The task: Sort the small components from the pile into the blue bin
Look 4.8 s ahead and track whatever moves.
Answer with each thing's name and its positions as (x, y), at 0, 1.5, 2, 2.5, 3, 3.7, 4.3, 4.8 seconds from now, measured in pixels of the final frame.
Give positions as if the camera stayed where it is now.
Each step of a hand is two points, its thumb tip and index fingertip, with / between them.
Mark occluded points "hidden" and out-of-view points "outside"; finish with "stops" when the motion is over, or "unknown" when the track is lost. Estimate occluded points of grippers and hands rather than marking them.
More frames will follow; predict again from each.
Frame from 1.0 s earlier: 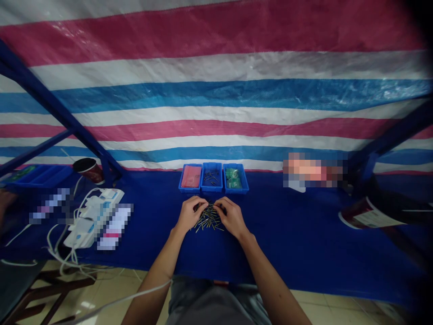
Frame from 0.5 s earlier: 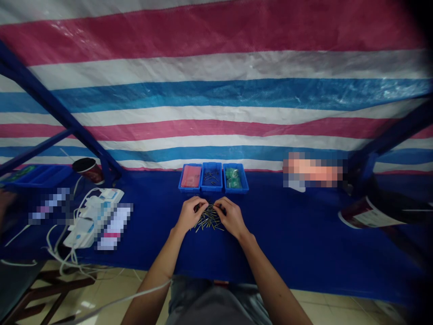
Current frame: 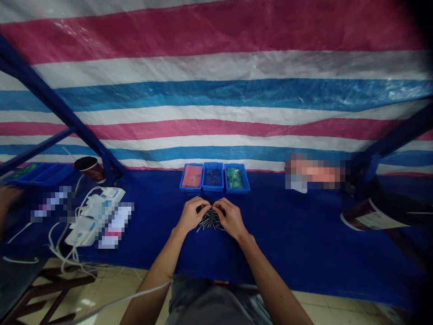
left hand: (210, 206)/(210, 208) (204, 200)/(206, 201) (205, 200)/(206, 201) (204, 199)/(206, 198) (209, 204)/(211, 200) (210, 208)/(212, 207) (209, 205)/(210, 204) (209, 205)/(210, 205)
right hand: (215, 207)/(213, 208) (227, 215)/(227, 215) (223, 215)/(225, 217) (225, 213)/(224, 216) (219, 205)/(217, 207) (212, 207)/(209, 206) stops

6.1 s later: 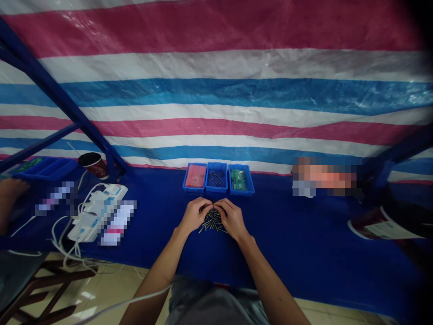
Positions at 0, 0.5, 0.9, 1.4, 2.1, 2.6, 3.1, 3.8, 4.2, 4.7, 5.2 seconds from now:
right hand: (218, 206)/(212, 206) (217, 205)/(214, 209) (216, 206)/(214, 207) (217, 206)/(213, 207) (218, 205)/(221, 216) (219, 204)/(216, 207) (222, 204)/(215, 204) (218, 206)/(212, 205) (217, 207)/(211, 207) (217, 207)/(212, 208) (216, 205)/(218, 213)

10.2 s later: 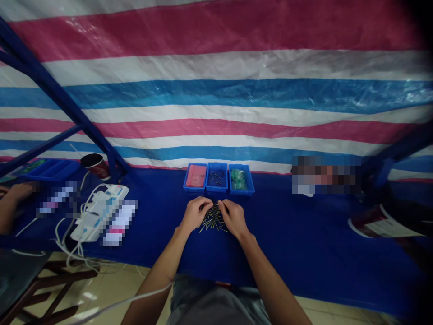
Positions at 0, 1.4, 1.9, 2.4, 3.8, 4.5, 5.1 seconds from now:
right hand: (220, 203)/(220, 211) (219, 204)/(217, 202) (219, 204)/(216, 206) (218, 204)/(219, 212) (218, 205)/(215, 203) (217, 205)/(213, 205) (218, 204)/(218, 211)

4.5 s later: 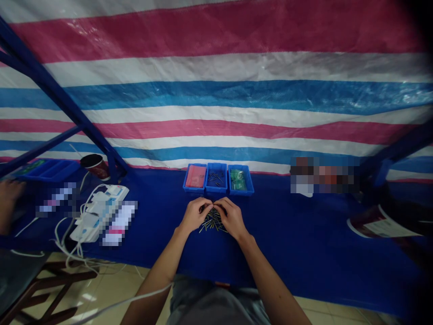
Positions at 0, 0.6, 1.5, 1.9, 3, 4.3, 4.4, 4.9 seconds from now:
left hand: (212, 205)/(213, 207) (213, 205)/(213, 207) (212, 205)/(212, 207) (213, 205)/(213, 207) (211, 204)/(212, 207) (204, 199)/(207, 198) stops

